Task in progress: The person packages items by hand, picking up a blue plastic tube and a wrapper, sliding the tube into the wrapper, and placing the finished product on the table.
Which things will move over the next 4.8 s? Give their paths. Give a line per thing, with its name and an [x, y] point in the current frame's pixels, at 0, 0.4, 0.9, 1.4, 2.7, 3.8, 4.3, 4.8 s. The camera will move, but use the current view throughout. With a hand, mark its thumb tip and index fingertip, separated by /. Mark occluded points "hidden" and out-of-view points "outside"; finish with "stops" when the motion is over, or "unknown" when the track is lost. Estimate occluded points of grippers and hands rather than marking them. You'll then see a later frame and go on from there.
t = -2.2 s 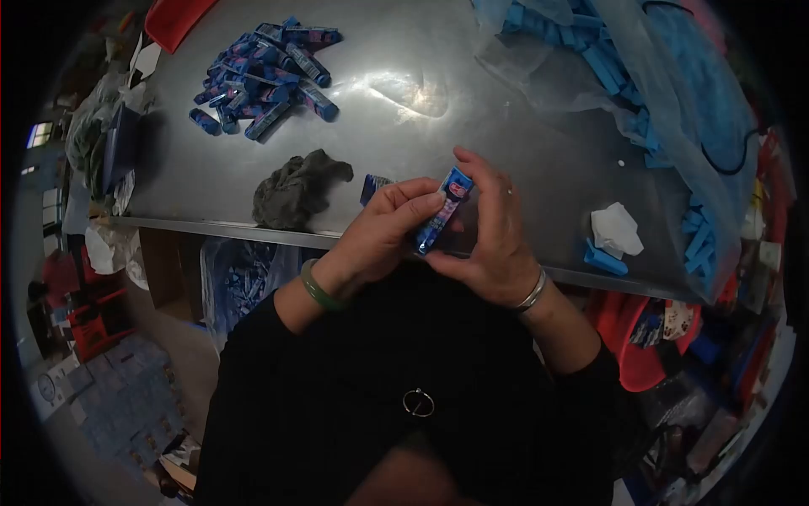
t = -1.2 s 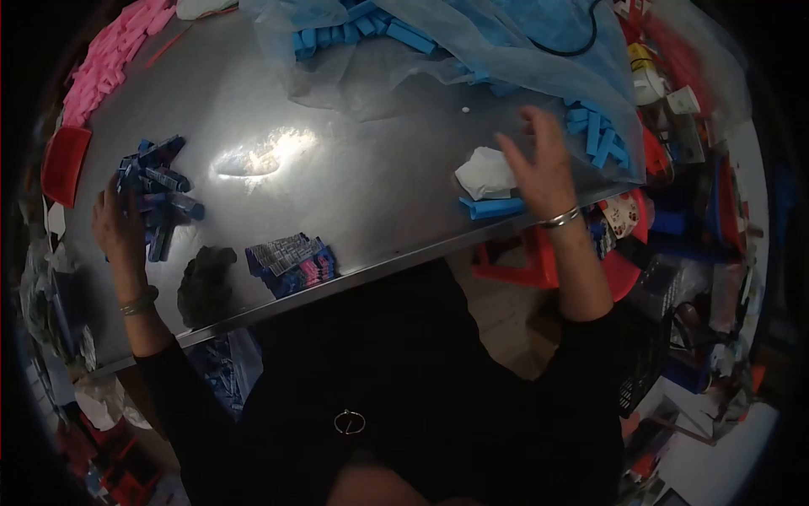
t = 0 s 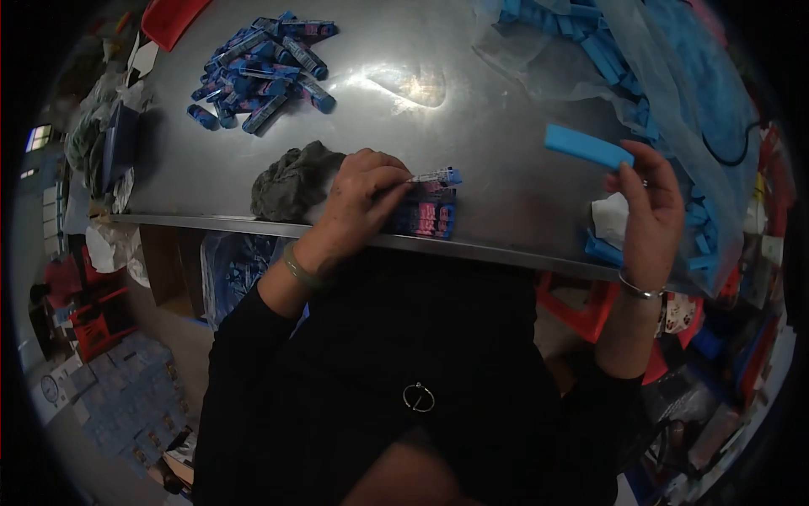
blue plastic tube: [589, 148] [497, 156] [513, 158] [487, 175] [496, 149] [443, 197] [379, 86] hidden
printed blue and pink wrapper: [432, 181] [433, 182] [422, 168] [421, 168] [448, 177] [441, 200] [377, 89] hidden
left hand: [404, 185]/[405, 180] [405, 192]/[412, 184] [396, 183]/[399, 177] [395, 181]/[396, 177] [420, 197]/[424, 190] [440, 176]/[464, 185] [383, 91]/[386, 82] [397, 167]/[399, 148]
right hand: [627, 166]/[627, 142] [541, 145]/[527, 127] [541, 158]/[541, 140] [498, 188]/[488, 165] [528, 136]/[524, 119] [434, 235]/[465, 151] [607, 208]/[648, 174] [691, 268]/[691, 253]

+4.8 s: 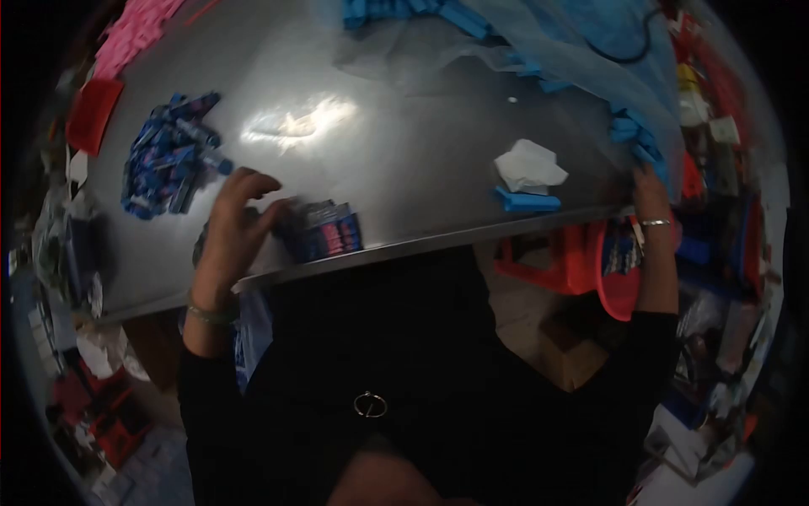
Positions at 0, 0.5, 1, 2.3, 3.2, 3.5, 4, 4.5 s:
blue plastic tube: hidden hidden [434, 152] [334, 159] [300, 207] [299, 214] [265, 180] hidden
printed blue and pink wrapper: hidden [312, 221] [309, 215] [311, 207] [300, 210] [299, 217] [265, 184] hidden
left hand: [282, 204]/[277, 187] [316, 232]/[306, 211] [306, 226]/[303, 224] [294, 218]/[297, 213] [286, 192]/[312, 188] [282, 192]/[321, 188] [256, 180]/[266, 166] [244, 201]/[233, 175]
right hand: [641, 183]/[635, 169] [619, 169]/[622, 155] [471, 141]/[458, 128] [357, 127]/[345, 114] [316, 244]/[289, 161] [322, 250]/[288, 171] [401, 215]/[423, 119] [645, 164]/[653, 152]

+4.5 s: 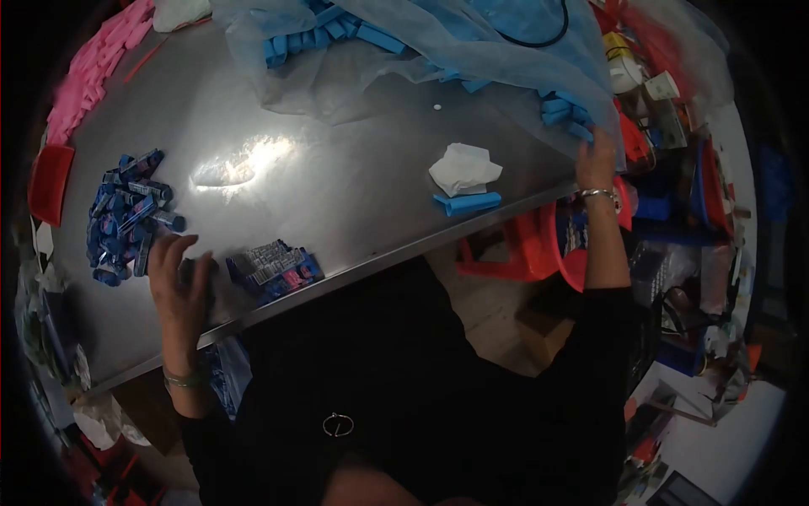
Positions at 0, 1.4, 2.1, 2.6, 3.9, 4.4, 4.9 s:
blue plastic tube: hidden [320, 177] [283, 194] [262, 210] [258, 270] [101, 239] hidden
printed blue and pink wrapper: hidden [267, 253] [263, 250] [265, 236] [258, 272] [101, 241] hidden
dark green rag: [207, 288] [207, 288] [207, 288] [207, 288] [207, 288] [207, 288] [189, 281]
left hand: [200, 256]/[185, 232] [248, 270]/[244, 267] [246, 273]/[247, 266] [254, 268]/[251, 255] [246, 267]/[276, 247] [107, 228]/[94, 215] [191, 280]/[177, 260]
right hand: [583, 139]/[588, 125] [347, 160]/[340, 139] [298, 144]/[287, 147] [269, 185]/[267, 171] [289, 301]/[242, 227] [494, 159]/[504, 144] [563, 128]/[558, 109]

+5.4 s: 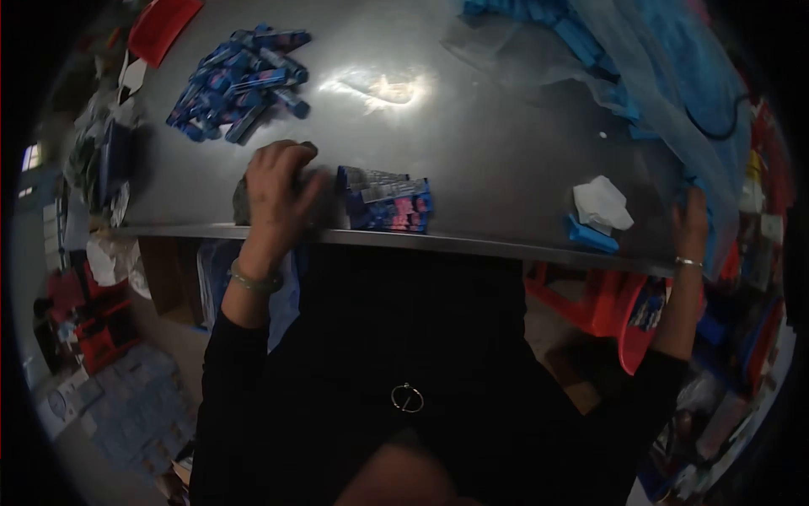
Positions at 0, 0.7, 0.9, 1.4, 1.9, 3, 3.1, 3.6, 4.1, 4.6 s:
blue plastic tube: hidden [484, 150] [460, 141] [426, 149] [400, 178] hidden hidden hidden hidden hidden
blue tube with open flip lid: [593, 237] [593, 237] [593, 237] [593, 237] [593, 237] [593, 237] [593, 237] [606, 241] [628, 240] [623, 240]
small white pellet: [602, 134] [602, 134] [602, 134] [602, 134] [602, 134] [603, 140] [604, 137] [650, 206] [630, 217] [630, 243]
left hand: [319, 173]/[313, 156] [384, 194]/[377, 191] [382, 190]/[381, 183] [390, 193]/[393, 184] [398, 179]/[412, 176] [465, 142]/[475, 121] [540, 225]/[544, 214] [581, 242]/[593, 224] [616, 254]/[619, 229] [614, 250]/[617, 227]
right hand: [681, 201]/[688, 183] [525, 136]/[518, 115] [507, 110]/[487, 106] [454, 128]/[452, 111] [398, 232]/[408, 140] [603, 140]/[603, 128] [604, 139]/[603, 129] [645, 208]/[647, 202] [636, 221]/[635, 212] [622, 250]/[635, 241]

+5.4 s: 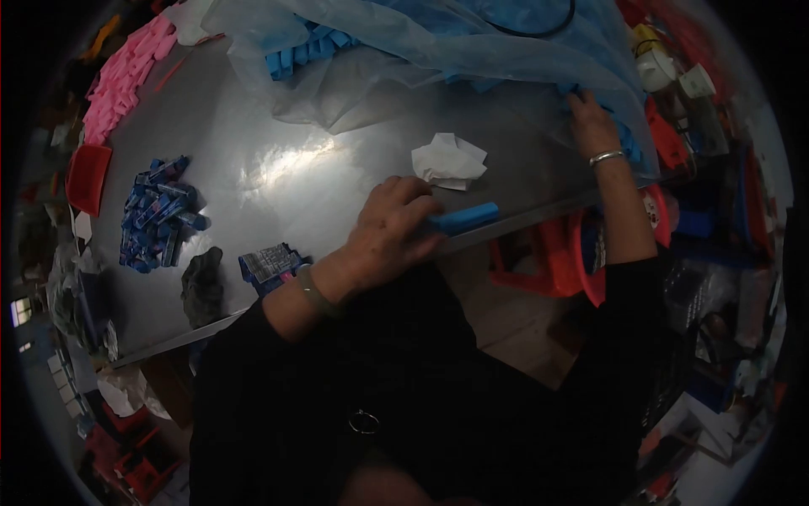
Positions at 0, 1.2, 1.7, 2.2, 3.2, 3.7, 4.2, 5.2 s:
blue plastic tube: hidden [284, 208] [273, 209] [245, 249] [174, 214] hidden hidden hidden
printed blue and pink wrapper: hidden [261, 262] [257, 261] [252, 268] [174, 217] hidden hidden hidden
left hand: [432, 233]/[438, 211] [267, 272]/[259, 272] [251, 273]/[251, 268] [251, 272]/[261, 258] [173, 216]/[179, 207] [228, 261]/[212, 242] [260, 279]/[248, 264] [254, 265]/[253, 260]
right hand: [578, 116]/[569, 97] [291, 192]/[293, 172] [279, 173]/[276, 169] [249, 233]/[243, 204] [319, 220]/[313, 146] [607, 115]/[604, 104] [602, 118]/[592, 104] [309, 135]/[309, 120]

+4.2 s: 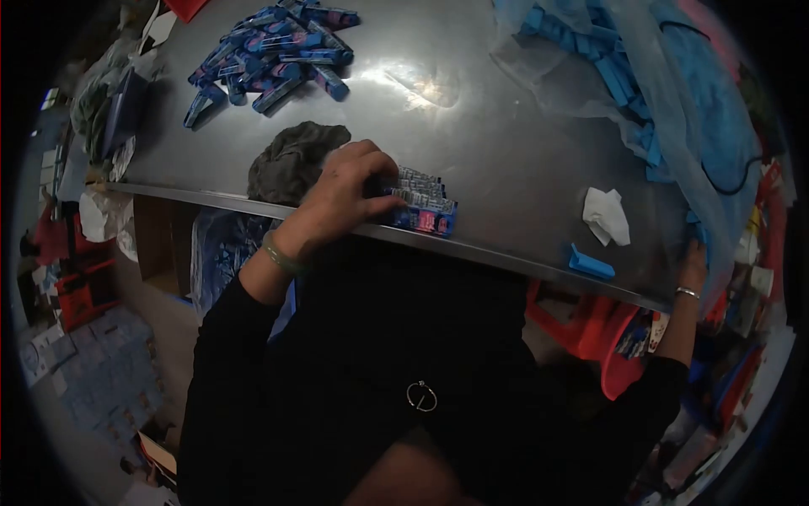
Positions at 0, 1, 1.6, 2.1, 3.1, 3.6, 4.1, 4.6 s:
blue plastic tube: hidden [566, 151] [485, 150] [453, 162] [457, 179] [452, 184] [271, 27] hidden
printed blue and pink wrapper: [413, 181] [440, 177] [445, 171] [435, 173] [456, 182] [451, 187] [269, 30] hidden
left hand: [395, 198]/[393, 174] [412, 184]/[414, 178] [417, 188]/[424, 175] [430, 189]/[435, 164] [447, 196]/[460, 184] [441, 189]/[461, 189] [271, 41]/[272, 31] [433, 206]/[444, 180]
right hand: [692, 253]/[692, 238] [613, 151]/[605, 130] [516, 138]/[509, 117] [482, 176]/[481, 132] [463, 195]/[485, 149] [437, 226]/[475, 140] [648, 225]/[668, 213] [690, 263]/[704, 265]

